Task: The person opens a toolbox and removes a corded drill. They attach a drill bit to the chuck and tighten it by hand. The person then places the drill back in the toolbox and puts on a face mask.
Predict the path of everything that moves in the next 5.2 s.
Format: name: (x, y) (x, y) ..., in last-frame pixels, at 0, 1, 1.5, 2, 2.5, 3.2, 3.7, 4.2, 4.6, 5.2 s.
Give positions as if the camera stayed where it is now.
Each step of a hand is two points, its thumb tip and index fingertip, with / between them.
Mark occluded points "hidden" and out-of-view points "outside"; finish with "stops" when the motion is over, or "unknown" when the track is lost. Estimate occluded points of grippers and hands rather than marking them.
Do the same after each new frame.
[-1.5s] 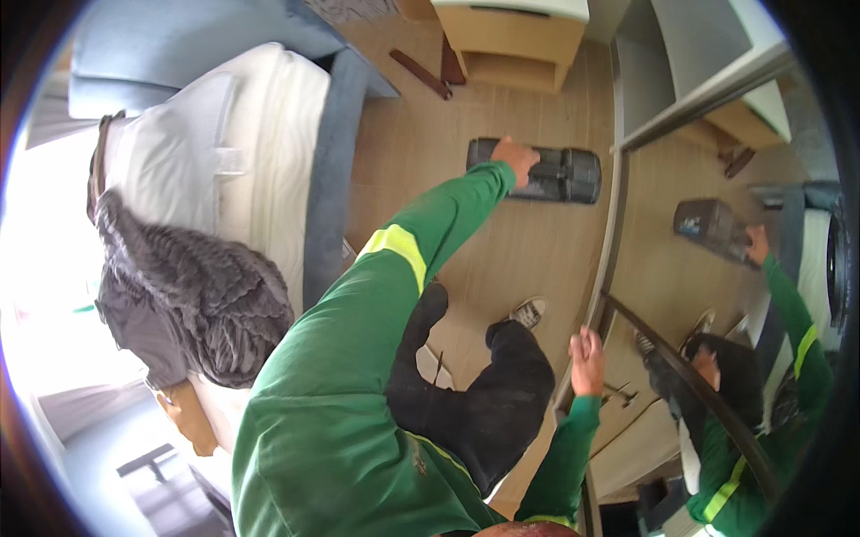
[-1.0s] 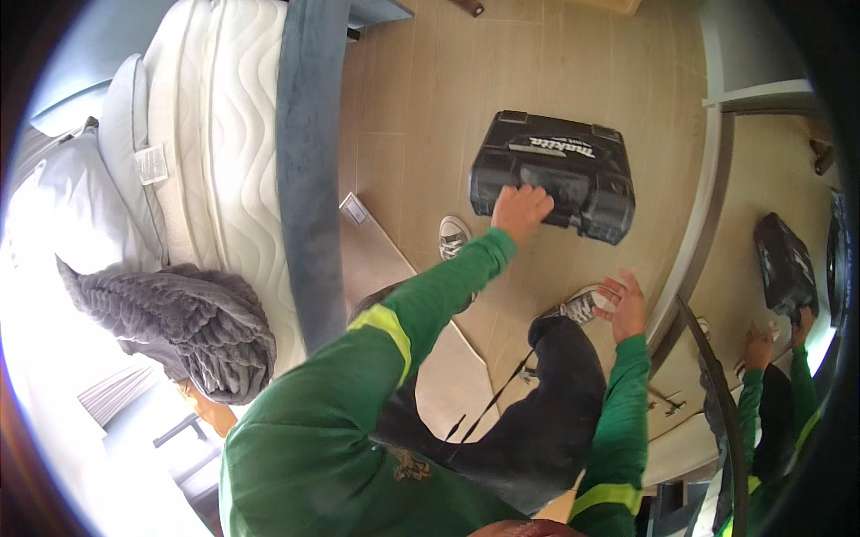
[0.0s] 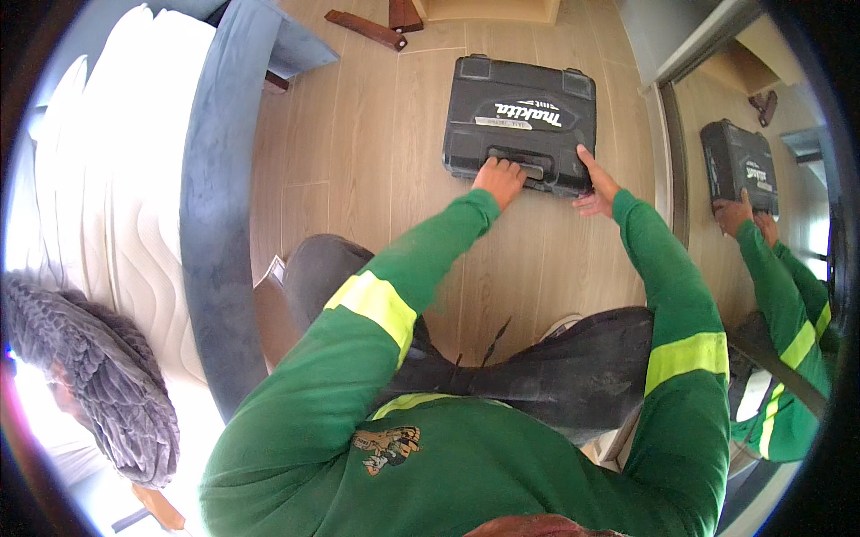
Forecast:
black Makita tool case: (520, 125) (540, 105) (547, 104) (538, 101) (536, 98) (542, 104) (544, 98) (551, 93) (548, 97) (551, 82)
left hand: (512, 184)/(516, 177) (541, 168)/(542, 152) (524, 164)/(509, 149) (474, 142)/(487, 146) (465, 142)/(472, 147) (443, 157)/(472, 153) (506, 143)/(472, 151) (505, 149)/(469, 152) (507, 150)/(471, 157) (533, 160)/(497, 167)
right hand: (580, 147)/(575, 171) (585, 170)/(581, 177) (601, 174)/(599, 180) (600, 135)/(625, 145) (534, 162)/(536, 128) (547, 165)/(547, 155) outside outside (614, 68)/(626, 46) (598, 121)/(609, 110)

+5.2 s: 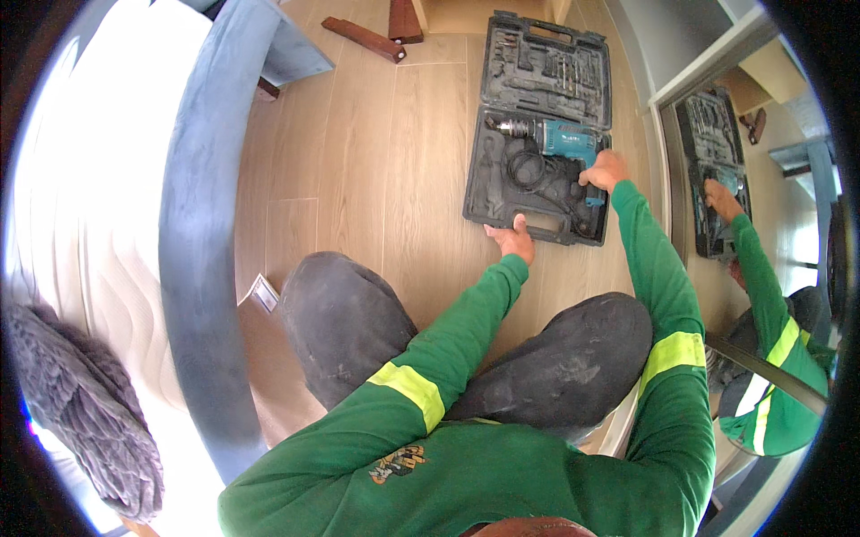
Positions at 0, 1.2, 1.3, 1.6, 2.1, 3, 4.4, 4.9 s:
black Makita tool case: (540, 134) (528, 148) stops
teal corded drill: (564, 141) (431, 166) (416, 167) (387, 202) (427, 200) (393, 182) (362, 162) (360, 198)
black power cord: (531, 169) (531, 169) (531, 169) (542, 181) (598, 275) (554, 269) (542, 269) (604, 279)
black chuck key: hidden hidden hidden (534, 253) (489, 257) (538, 232) hidden (455, 218)
left hand: (518, 216)/(481, 223) (394, 111)/(449, 111) (374, 116)/(433, 108) (347, 157)/(414, 123) (427, 160)/(449, 150) (357, 149)/(422, 99) (316, 135)/(368, 91) (350, 160)/(373, 143)
right hand: (588, 177)/(600, 166) (572, 192)/(574, 159) (565, 181)/(571, 153) (534, 197)/(553, 176) (617, 325)/(625, 321) (570, 282)/(582, 263) (561, 293)/(567, 293) (692, 297)/(682, 305)

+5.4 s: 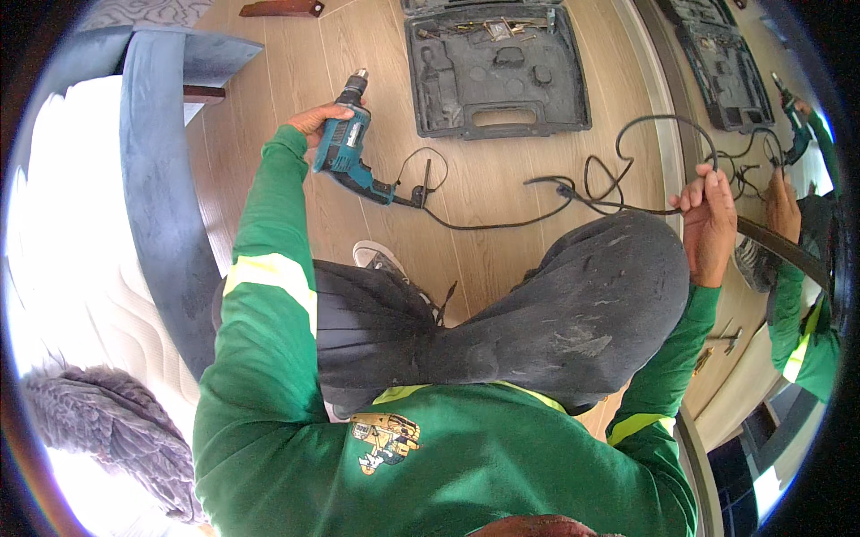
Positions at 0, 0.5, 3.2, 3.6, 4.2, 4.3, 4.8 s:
teal corded drill: (344, 142) (349, 150) (315, 164) (315, 164) (372, 147) stops
black power cord: (601, 188) (584, 178) (482, 113) (438, 63) (455, 66) stops
black chuck key: (426, 180) (426, 182) (411, 170) (411, 170) (411, 170) hidden hidden
left hand: (352, 112)/(364, 106) (353, 131)/(356, 115) unknown
right hand: (715, 178)/(701, 168) (646, 131)/(636, 126) unknown

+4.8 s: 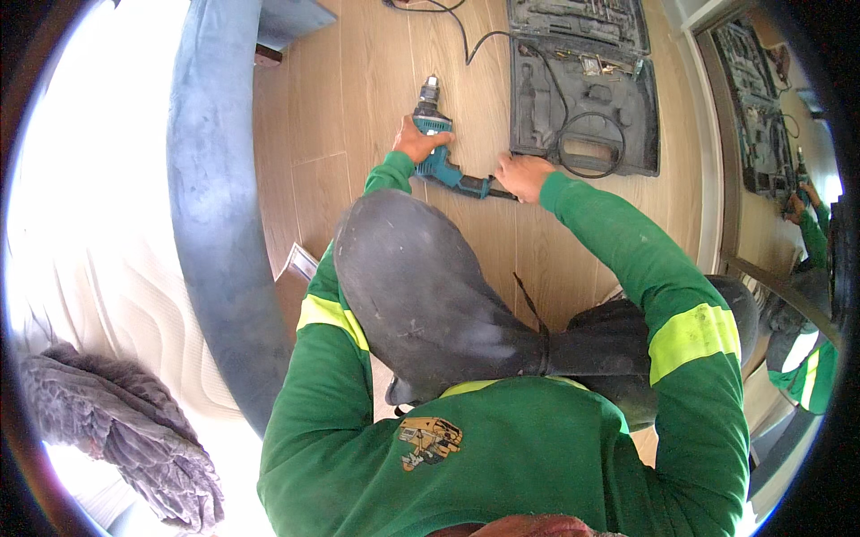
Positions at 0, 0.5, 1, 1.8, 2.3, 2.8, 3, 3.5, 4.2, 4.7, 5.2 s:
teal corded drill: (433, 145) (413, 168) (386, 144) (319, 142) (399, 158) (452, 186) (441, 185) (413, 172) (358, 175) (355, 173) (367, 173)
black chuck key: hidden hidden (523, 161) (758, 130) (609, 167) (580, 264) (583, 273) (600, 177) (634, 158) (663, 147) (636, 166)
left hand: (452, 137)/(415, 121) (428, 165)/(407, 151) (401, 131)/(380, 108) (223, 57)/(302, 34) (309, 69)/(375, 71) (401, 73)/(453, 79) (387, 79)/(449, 85) (319, 78)/(382, 79) (273, 95)/(341, 81) (265, 97)/(336, 84) (272, 93)/(342, 80)
right hand: (520, 194)/(510, 176) (510, 209)/(501, 199) (516, 182)/(515, 156) (630, 128)/(627, 121) (613, 187)/(620, 162) (601, 244)/(590, 229) (599, 256)/(590, 234) (605, 177)/(602, 156) (643, 162)/(636, 136) (667, 135)/(631, 107) (630, 160)/(608, 135)

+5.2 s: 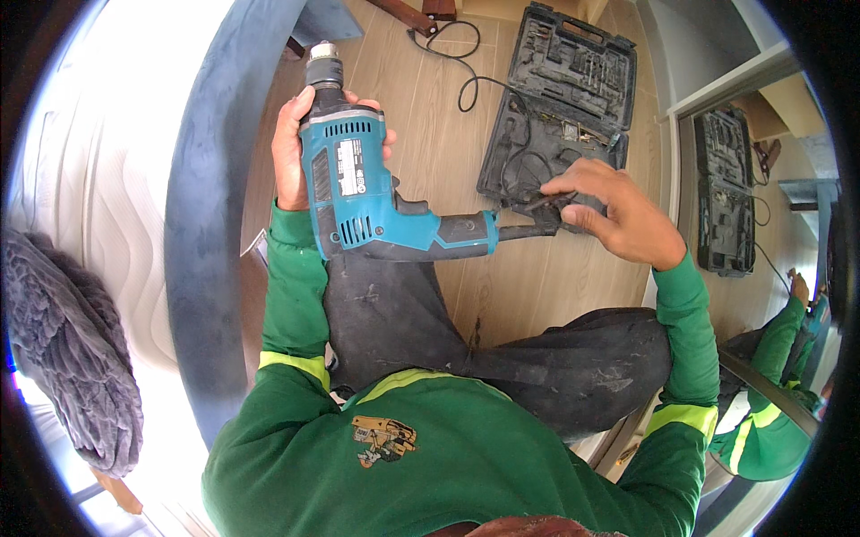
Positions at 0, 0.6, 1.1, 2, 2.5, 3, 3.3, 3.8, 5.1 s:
teal corded drill: (349, 181) (371, 202) (370, 178) (361, 174) (406, 189) (452, 205) (452, 217) (457, 226) (510, 103)
black chuck key: (548, 201) (540, 234) (550, 196) (574, 195) (608, 77) (532, 123) (519, 131) (513, 108) hidden
left hand: (300, 92)/(354, 98) (330, 98)/(392, 104) (303, 84)/(370, 81) (302, 85)/(360, 89) (363, 79)/(419, 90) (440, 114)/(469, 126) (458, 123)/(475, 129) (459, 131)/(495, 137) outside/(497, 1)
right hand: (568, 212)/(554, 189) (537, 257)/(547, 231) (556, 201)/(578, 186) (561, 202)/(571, 193) (601, 79)/(595, 82) (519, 81)/(517, 96) (505, 87)/(509, 102) (496, 129)/(511, 124) (567, 146)/(524, 97)

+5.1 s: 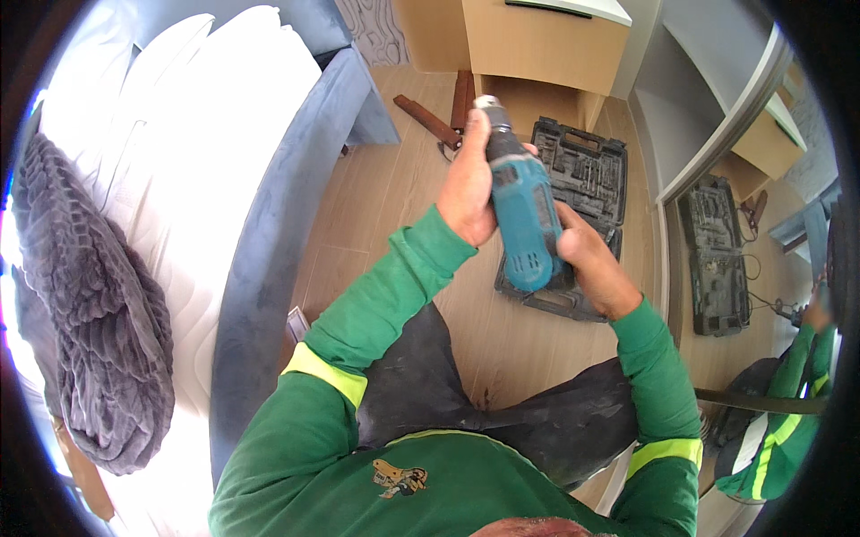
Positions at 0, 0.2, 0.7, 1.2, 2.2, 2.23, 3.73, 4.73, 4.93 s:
teal corded drill: (521, 215) (544, 242) (565, 226) (558, 223) (582, 209) (583, 212) (694, 331) (708, 338) (711, 343)
black chuck key: hidden hidden hidden (631, 243) hidden hidden (635, 306) stops
left hand: (473, 117)/(514, 138) (523, 140)/(546, 156) (486, 136)/(513, 144) (478, 148)/(524, 144) (488, 130)/(522, 125) (490, 128)/(515, 124) (593, 211)/(591, 220) (519, 213)/(521, 211) (526, 215)/(523, 214)
right hand: (555, 240)/(531, 209) (539, 272)/(535, 241) (555, 252)/(558, 227) (545, 254)/(563, 220) (568, 238)/(577, 210) (569, 239)/(577, 211) (674, 371)/(698, 333) (693, 378)/(696, 345) (695, 379)/(698, 347)

